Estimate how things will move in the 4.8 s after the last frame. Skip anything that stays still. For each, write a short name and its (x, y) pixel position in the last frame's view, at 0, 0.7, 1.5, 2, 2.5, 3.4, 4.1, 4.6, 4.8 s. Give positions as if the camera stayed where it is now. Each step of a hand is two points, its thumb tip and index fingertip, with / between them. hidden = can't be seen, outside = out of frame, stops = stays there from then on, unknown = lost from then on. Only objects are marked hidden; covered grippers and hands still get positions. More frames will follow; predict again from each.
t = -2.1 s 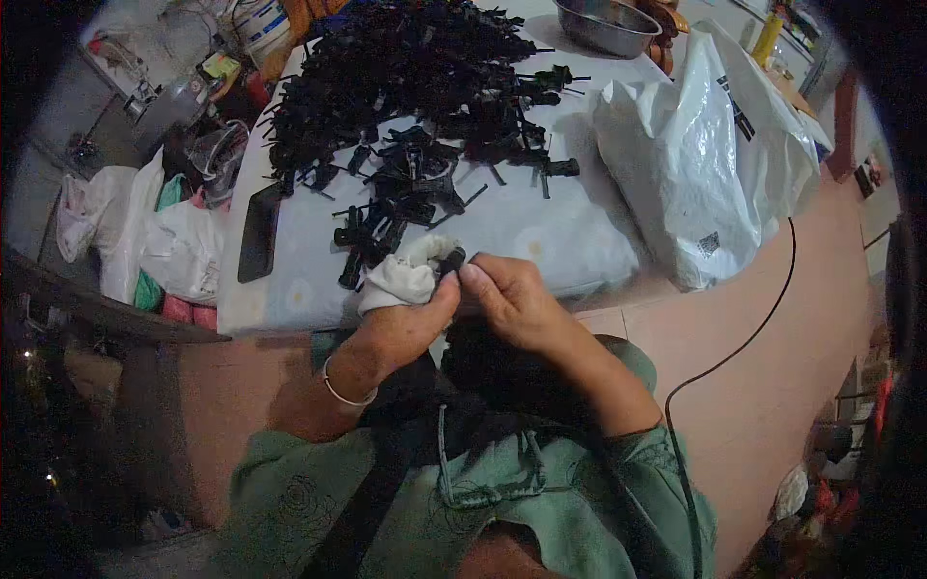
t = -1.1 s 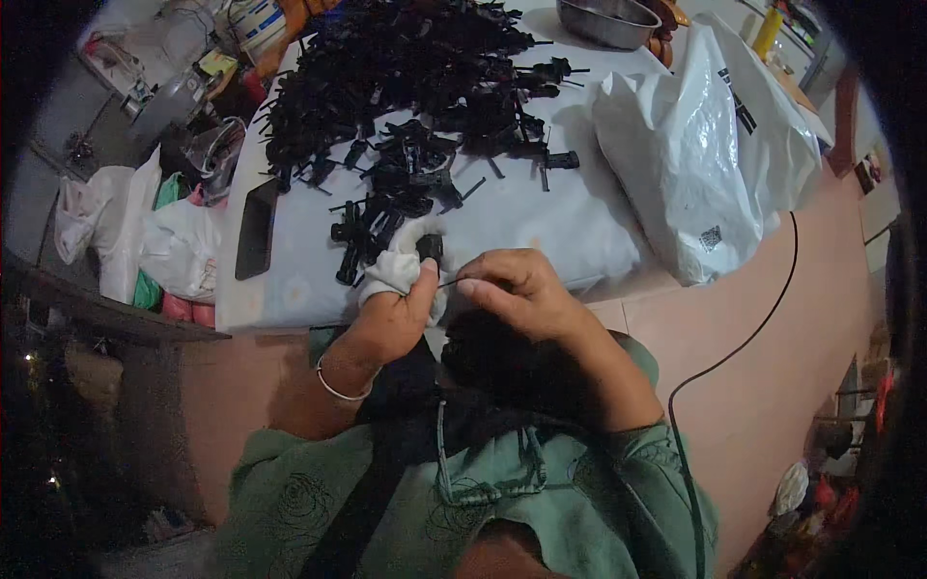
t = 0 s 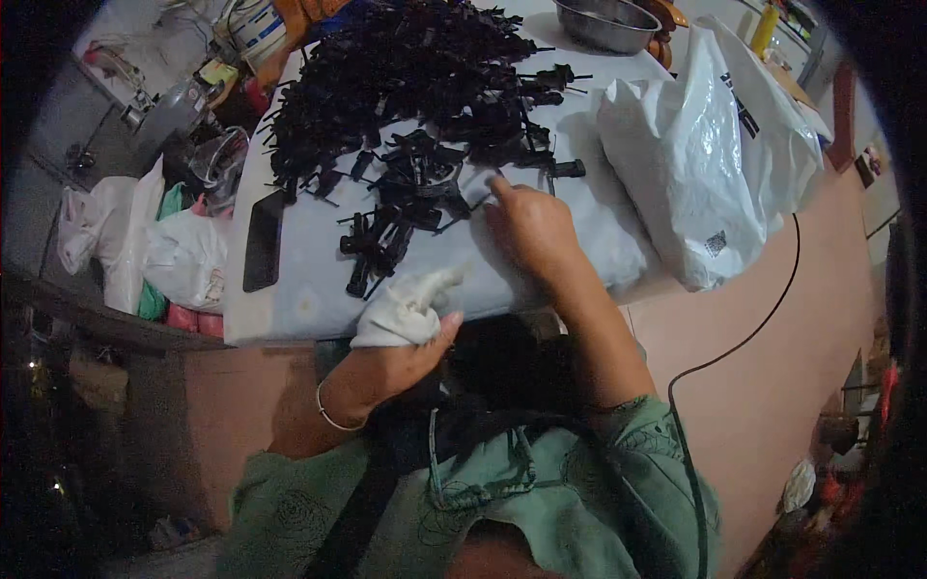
white cloth: (404, 308) (417, 287) (405, 280) (417, 284) (422, 309) (417, 265) (427, 290) (423, 307) (415, 298)
black plastic part with rod: (456, 207) (468, 274) (444, 266) (455, 273) (458, 291) hidden hidden hidden hidden
black plastic part with rod: (568, 169) (568, 169) (568, 169) (568, 169) (568, 169) (461, 251) (475, 281) (465, 278) (460, 277)
left hand: (453, 319)/(453, 280) (471, 294)/(472, 270) (457, 279)/(447, 244) (457, 291)/(463, 259) (459, 318)/(460, 292) (436, 247)/(453, 240) (475, 300)/(478, 270) (461, 295)/(460, 269) (464, 291)/(456, 260)
right hand: (497, 200)/(504, 202) (476, 266)/(491, 276) (470, 275)/(473, 276) (471, 286)/(478, 290) (466, 289)/(480, 305) (483, 301)/(494, 285) (480, 279)/(497, 282) (460, 278)/(464, 301) (469, 275)/(473, 294)

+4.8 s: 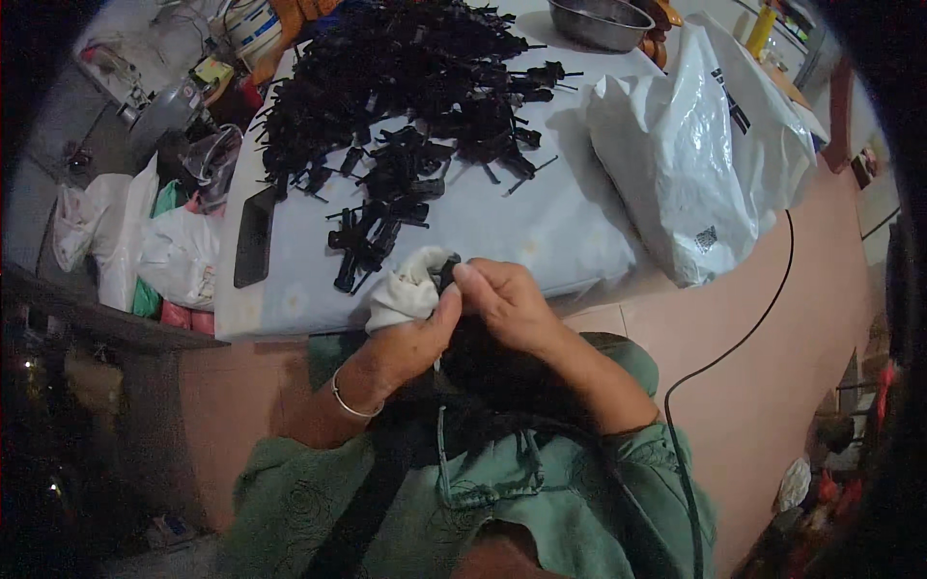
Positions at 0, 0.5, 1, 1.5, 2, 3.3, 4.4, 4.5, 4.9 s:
white cloth: (404, 292) (408, 283) (416, 292) (353, 195) (402, 201) (401, 265) (327, 360) (332, 347) (361, 349)
bunch of black plastic parts: (372, 229) (372, 229) (372, 229) (404, 201) (466, 211) (420, 220) stops
black plastic part with rod: hidden hidden hidden hidden hidden (460, 254) (370, 348) (366, 340) (395, 347)
left hand: (453, 286)/(445, 255) (445, 288)/(457, 261) (453, 302)/(453, 273) (400, 192)/(390, 168) (456, 209)/(458, 185) (421, 247)/(444, 241) (370, 357)/(373, 335) (369, 344)/(377, 330) (394, 354)/(399, 337)
right hand: (458, 270)/(462, 289) (463, 284)/(463, 279) (449, 286)/(463, 297) (481, 252)/(499, 258) (516, 228)/(517, 190) (463, 287)/(482, 285) (376, 367)/(405, 362) (364, 413)/(383, 398) (384, 388)/(412, 386)

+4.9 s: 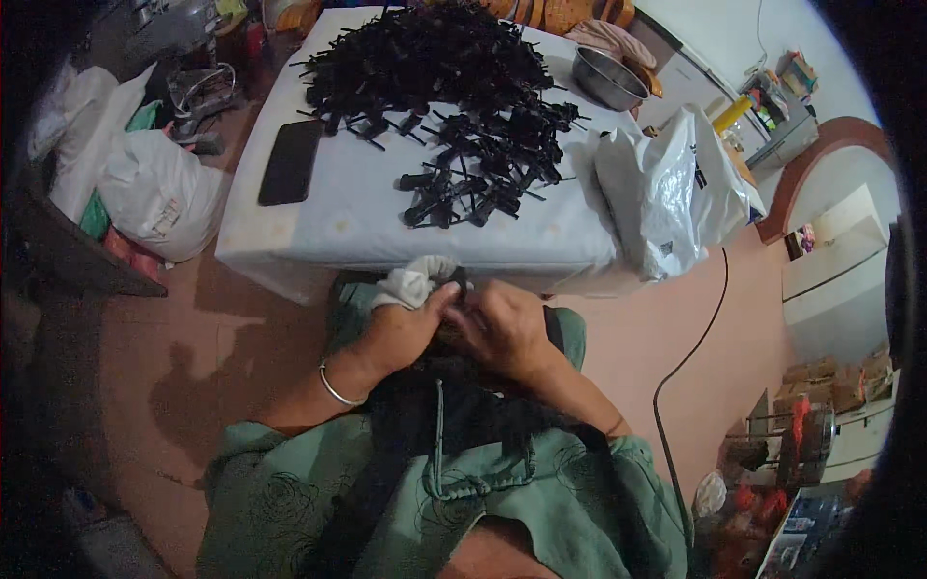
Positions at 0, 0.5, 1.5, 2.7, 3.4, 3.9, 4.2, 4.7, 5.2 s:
white cloth: (411, 282) (414, 292) (393, 278) (426, 289) (423, 263) (431, 250) (421, 258) (417, 267) (420, 284)
black plastic part with rod: (458, 279) (459, 287) (430, 269) (455, 279) hidden hidden hidden hidden hidden
black plastic part with rod: hidden hidden hidden hidden (512, 207) (473, 247) (470, 253) (456, 271) (456, 271)
black plastic part with rod: hidden hidden hidden hidden (476, 219) (495, 232) stops
left hand: (448, 288)/(451, 275) (457, 297)/(459, 270) (437, 280)/(432, 256) (457, 294)/(461, 272) (464, 256)/(467, 245) (473, 264)/(473, 248) (458, 263)/(464, 244) (464, 281)/(467, 267) (465, 287)/(459, 260)
right hand: (447, 313)/(478, 311) (466, 296)/(472, 303) (464, 287)/(461, 298) (454, 286)/(458, 297) (517, 223)/(528, 217) (475, 258)/(475, 249) (457, 288)/(464, 275) (474, 266)/(481, 274) (462, 271)/(458, 287)

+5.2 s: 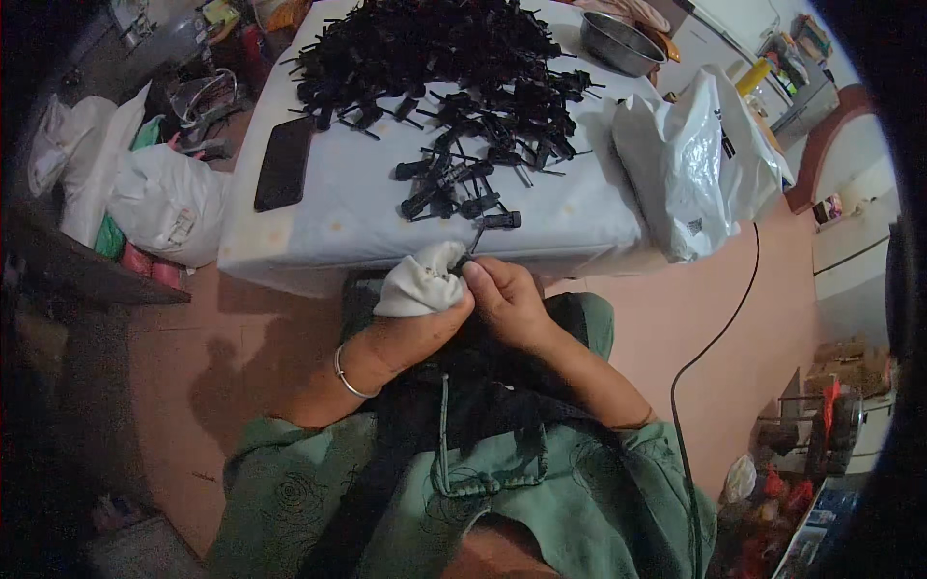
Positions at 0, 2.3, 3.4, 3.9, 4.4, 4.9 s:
white cloth: (420, 284) (410, 259) (420, 277) (412, 254) (420, 271) (426, 282)
black plastic part with rod: (501, 220) (505, 229) (465, 263) (439, 242) (454, 265) (457, 272)
left hand: (468, 285)/(461, 255) (454, 261)/(456, 248) (462, 272)/(462, 246) (442, 252)/(447, 227) (454, 279)/(464, 263) (458, 290)/(466, 266)
right hand: (465, 267)/(464, 283) (521, 243)/(515, 216) (469, 270)/(472, 280) (482, 292)/(488, 284) (473, 274)/(481, 277) (465, 280)/(467, 296)

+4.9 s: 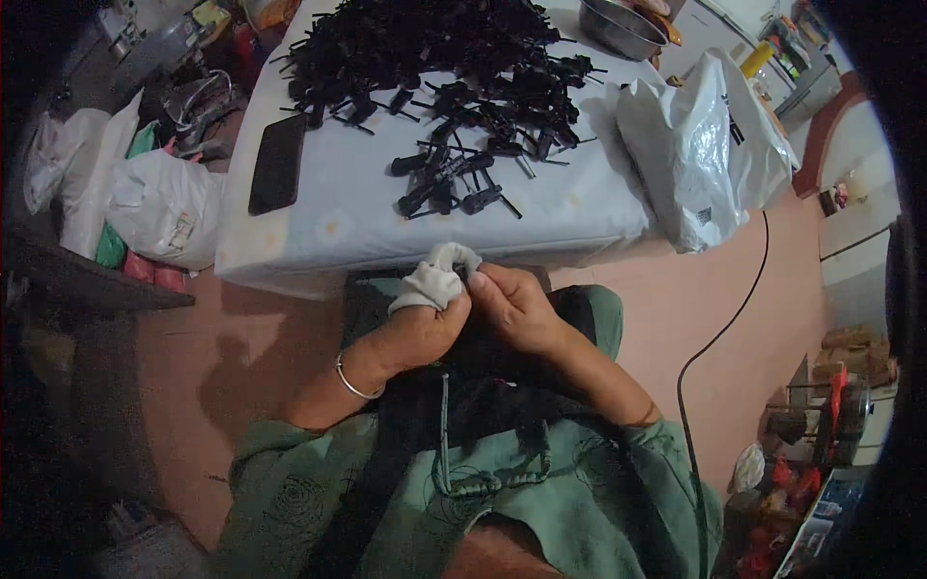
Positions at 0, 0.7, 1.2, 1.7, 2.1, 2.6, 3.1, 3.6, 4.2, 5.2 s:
white cloth: (429, 281) (430, 264) (435, 261) (439, 279) (415, 259) (432, 273) (422, 273) (421, 241) (406, 263) (429, 281)
black plastic part with rod: (481, 198) (493, 206) (488, 245) (478, 261) (448, 240) (465, 263) hidden hidden hidden hidden
black plastic part with rod: hidden hidden hidden hidden hidden (448, 195) (450, 195) (487, 193) (467, 261) (464, 263)
left hand: (463, 288)/(470, 263) (475, 264)/(470, 241) (477, 258)/(479, 238) (477, 272)/(477, 249) (459, 256)/(460, 234) (469, 279)/(474, 263) (471, 272)/(469, 255) (459, 232)/(463, 215) (456, 258)/(449, 254) (465, 273)/(468, 251)
right hand: (469, 278)/(472, 294) (523, 224)/(534, 232) (485, 259)/(511, 260) (479, 263)/(479, 275) (483, 282)/(490, 278) (475, 272)/(487, 284) (492, 217)/(495, 207) (516, 184)/(523, 201) (489, 284)/(493, 275) (467, 259)/(463, 278)

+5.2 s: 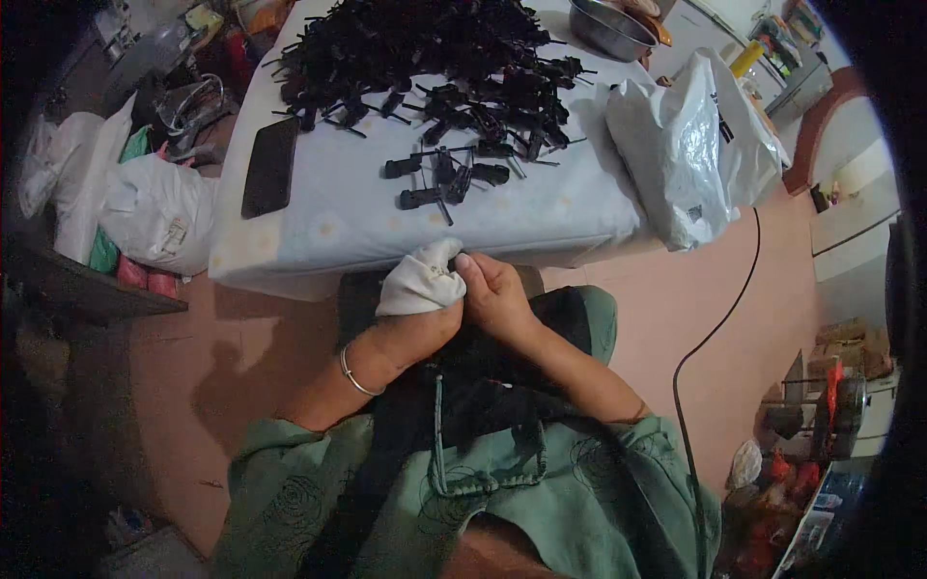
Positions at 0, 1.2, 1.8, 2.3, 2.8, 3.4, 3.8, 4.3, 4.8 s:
white cloth: (420, 282) (420, 281) (369, 265) (405, 272) (413, 283) (415, 268) (416, 271) (419, 279) (387, 266)
black plastic part with rod: (419, 198) (419, 198) (420, 220) (444, 259) (449, 261) (451, 253) (448, 260) (444, 257) hidden
black plastic part with rod: (458, 185) (458, 185) (458, 185) (458, 185) (458, 185) (458, 185) (458, 185) (458, 185) (466, 204)
left hand: (456, 273)/(459, 252) (460, 283)/(459, 264) (415, 249)/(403, 231) (449, 266)/(449, 248) (450, 270)/(453, 250) (444, 268)/(447, 250) (455, 280)/(460, 261) (454, 277)/(454, 256) (431, 256)/(439, 232)
right hand: (457, 260)/(454, 279) (453, 267)/(456, 280) (450, 247)/(457, 252) (455, 261)/(471, 256) (453, 260)/(454, 276) (474, 275)/(475, 263) (463, 274)/(474, 280) (448, 264)/(457, 277) (504, 200)/(507, 197)

